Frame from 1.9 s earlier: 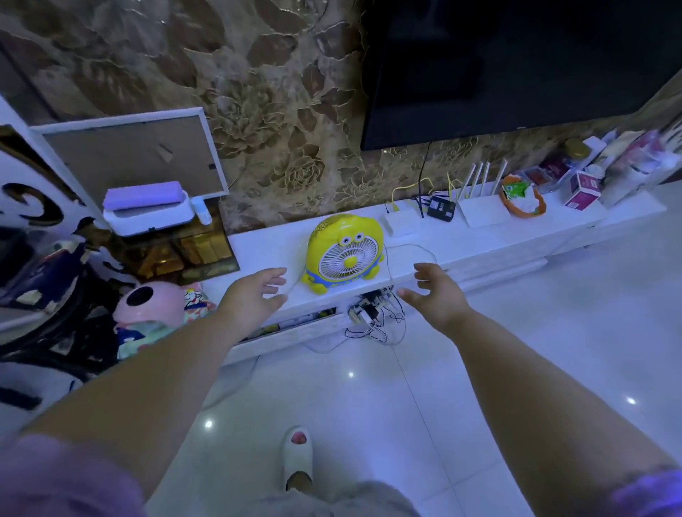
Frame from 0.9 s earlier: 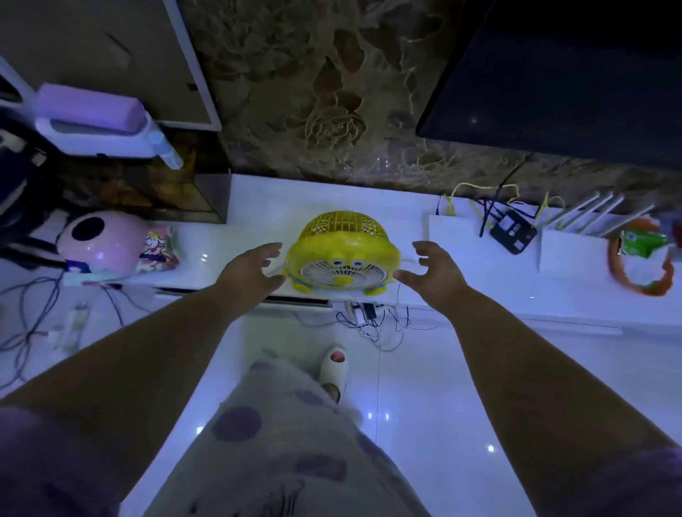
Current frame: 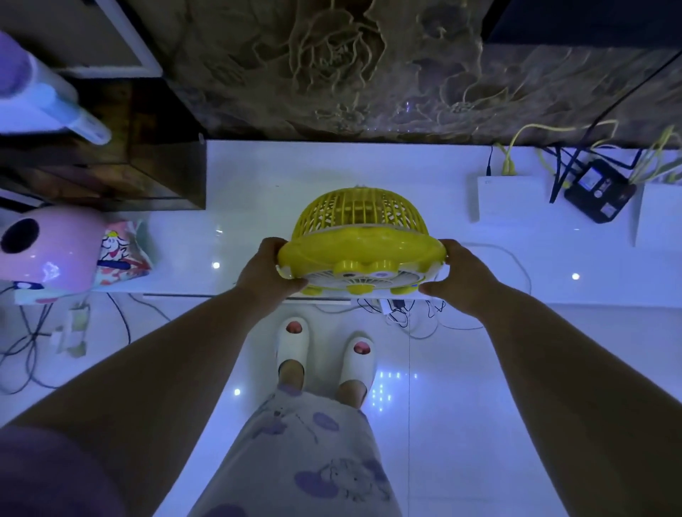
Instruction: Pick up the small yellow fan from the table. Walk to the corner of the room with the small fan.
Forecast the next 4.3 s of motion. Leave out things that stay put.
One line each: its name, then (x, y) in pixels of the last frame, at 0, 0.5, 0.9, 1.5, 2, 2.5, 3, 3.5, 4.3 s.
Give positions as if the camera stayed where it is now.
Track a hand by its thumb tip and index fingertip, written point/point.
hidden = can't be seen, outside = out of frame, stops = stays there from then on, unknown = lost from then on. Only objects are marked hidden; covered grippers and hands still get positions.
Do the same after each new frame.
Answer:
small yellow cartoon fan: (361, 245) (362, 247) (354, 243) (336, 198) (278, 78) hidden hidden hidden hidden
white fan power cord with plug: (511, 256) (511, 256) (513, 261) (525, 319) (574, 384) (468, 445) outside outside outside
left hand: (306, 281)/(288, 247) (309, 285)/(292, 255) (301, 267)/(284, 245) (224, 212)/(227, 190) unknown
right hand: (420, 284)/(428, 246) (417, 284)/(427, 258) (412, 275)/(421, 253) (447, 214)/(436, 209) (544, 80)/(491, 98) unknown

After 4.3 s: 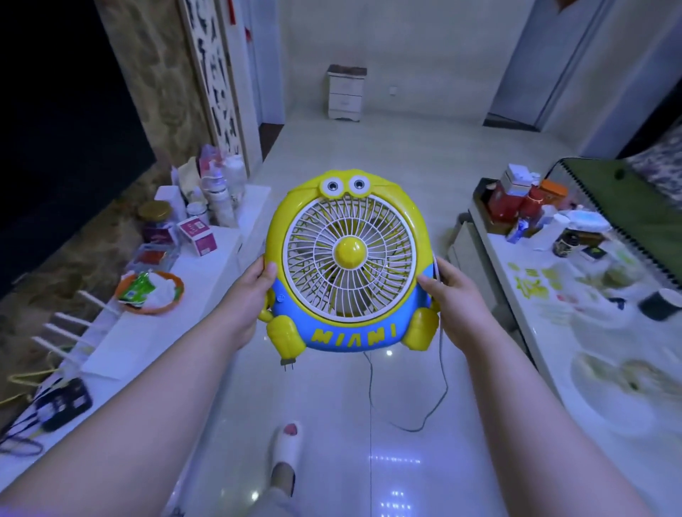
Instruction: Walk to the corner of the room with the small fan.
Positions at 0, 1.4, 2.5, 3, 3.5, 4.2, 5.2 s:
small yellow cartoon fan: (350, 261) (385, 119) (364, 81) (361, 71) (380, 59) (376, 60) (355, 49)
white fan power cord with plug: (416, 430) (404, 183) (375, 128) (371, 118) (392, 98) (391, 94) (362, 76)
left hand: (277, 260)/(288, 248) (347, 115)/(354, 119) (335, 76)/(341, 76) (334, 65)/(339, 70) (359, 57)/(361, 59) (356, 60)/(359, 59) (337, 50)/(340, 49)
right hand: (419, 277)/(413, 255) (418, 127)/(418, 120) (388, 90)/(389, 87) (384, 79)/(385, 74) (401, 65)/(402, 62) (397, 65)/(396, 62) (372, 52)/(372, 47)

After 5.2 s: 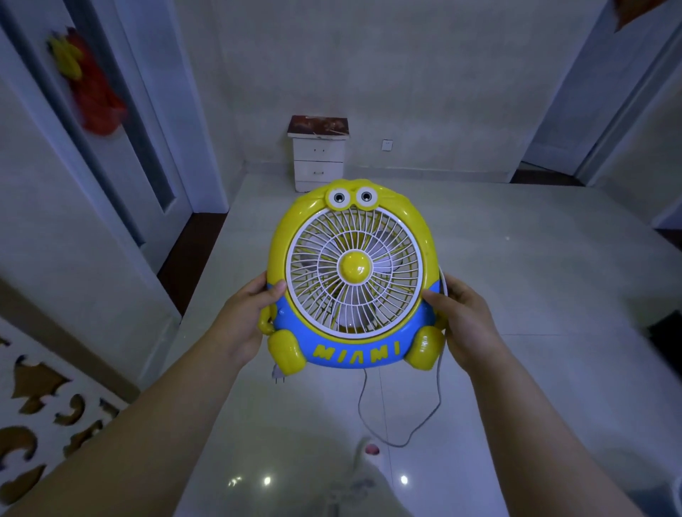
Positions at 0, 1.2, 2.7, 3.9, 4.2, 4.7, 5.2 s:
small yellow cartoon fan: (355, 275) (378, 166) (357, 93) (348, 75) (338, 69) (327, 66) (340, 63)
white fan power cord with plug: (403, 446) (420, 245) (372, 139) (358, 110) (343, 103) (337, 96) (351, 90)
left hand: (287, 284)/(297, 269) (338, 173)/(339, 170) (330, 91)/(331, 94) (326, 72)/(328, 73) (317, 66)/(319, 66) (307, 62)/(308, 66) (322, 59)/(323, 63)
right hand: (422, 293)/(420, 273) (427, 170)/(420, 164) (388, 100)/(385, 96) (374, 78)/(370, 78) (361, 73)/(358, 72) (350, 68)/(348, 69) (361, 64)/(360, 65)

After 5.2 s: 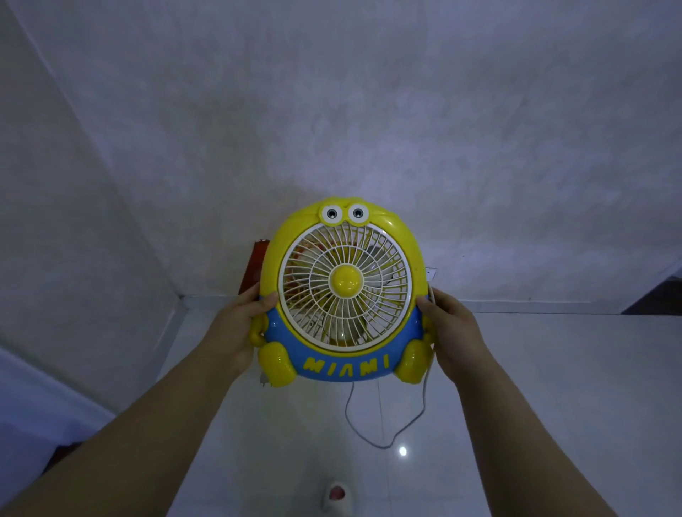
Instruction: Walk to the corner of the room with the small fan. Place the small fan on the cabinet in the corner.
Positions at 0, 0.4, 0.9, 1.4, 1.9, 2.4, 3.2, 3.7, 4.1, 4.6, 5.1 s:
small yellow cartoon fan: (344, 290) (373, 255) (355, 210) (345, 178) (364, 175) (382, 177) (333, 202) (305, 230) (297, 240) stops
white fan power cord with plug: (388, 447) (421, 382) (392, 327) (367, 279) (390, 263) (417, 238) (386, 241) (355, 273) (355, 250) (336, 248) (323, 227)
left hand: (278, 296)/(285, 280) (318, 259)/(322, 249) (310, 212)/(316, 207) (306, 176)/(312, 175) (327, 175)/(330, 174) (353, 178)/(350, 174) (312, 200)/(306, 191) (280, 234)/(270, 232) (269, 245)/(261, 247) (254, 250)/(255, 245) (268, 210)/(269, 207)
right hand: (417, 299)/(411, 289) (438, 262)/(431, 256) (406, 216)/(404, 211) (380, 185)/(382, 181) (399, 178)/(404, 175) (410, 179)/(414, 175) (360, 224)/(365, 209) (328, 243)/(335, 236) (322, 252)/(331, 246) (328, 238)/(327, 235) (320, 214)/(311, 208)

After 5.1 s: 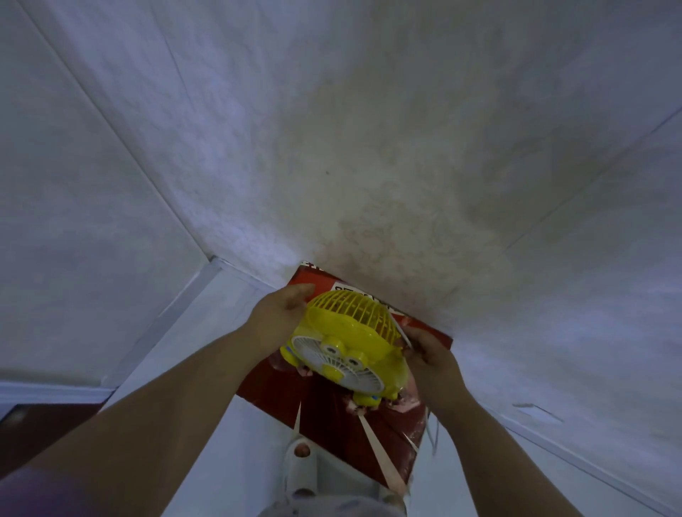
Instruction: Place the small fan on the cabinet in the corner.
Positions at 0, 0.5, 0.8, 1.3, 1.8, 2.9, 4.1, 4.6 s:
small yellow cartoon fan: (347, 346) (347, 346) (347, 346) (347, 346) (347, 346) (347, 351) (360, 378) (364, 378)
white fan power cord with plug: (404, 336) (417, 315) (420, 330) (423, 373) (438, 392) (447, 395) stops
left hand: (305, 301)/(315, 284) (382, 313)/(382, 306) (402, 313)/(401, 305) (429, 357)/(433, 342) (427, 366)/(426, 354) (385, 389)/(389, 375) (417, 414)/(421, 399) (340, 411)/(310, 410)
right hand: (405, 349)/(392, 330) (422, 323)/(410, 313) (437, 338)/(407, 313) (433, 363)/(417, 360) (401, 338)/(387, 333) (334, 349)/(311, 307) (349, 379)/(323, 360) (354, 307)/(346, 314)

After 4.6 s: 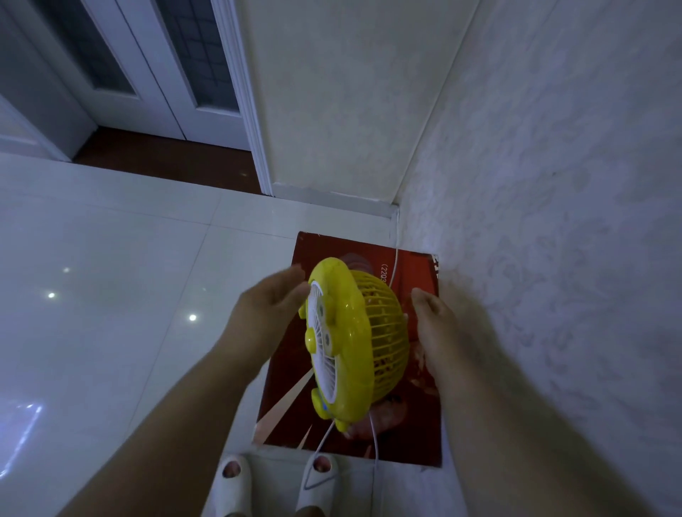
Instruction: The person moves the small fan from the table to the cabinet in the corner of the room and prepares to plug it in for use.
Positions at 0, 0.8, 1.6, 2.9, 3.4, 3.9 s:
white fan power cord with plug: (375, 442) (396, 265) (425, 262) (334, 233) hidden hidden
left hand: (310, 284)/(302, 264) (356, 250)/(360, 234) (359, 230)/(365, 222) (362, 51)/(411, 52) (249, 334)/(354, 373) (210, 501)/outside
right hand: (418, 287)/(407, 290) (394, 269)/(382, 285) (420, 250)/(419, 238) (403, 324)/(393, 311) (427, 120)/(303, 156) (566, 314)/(321, 263)

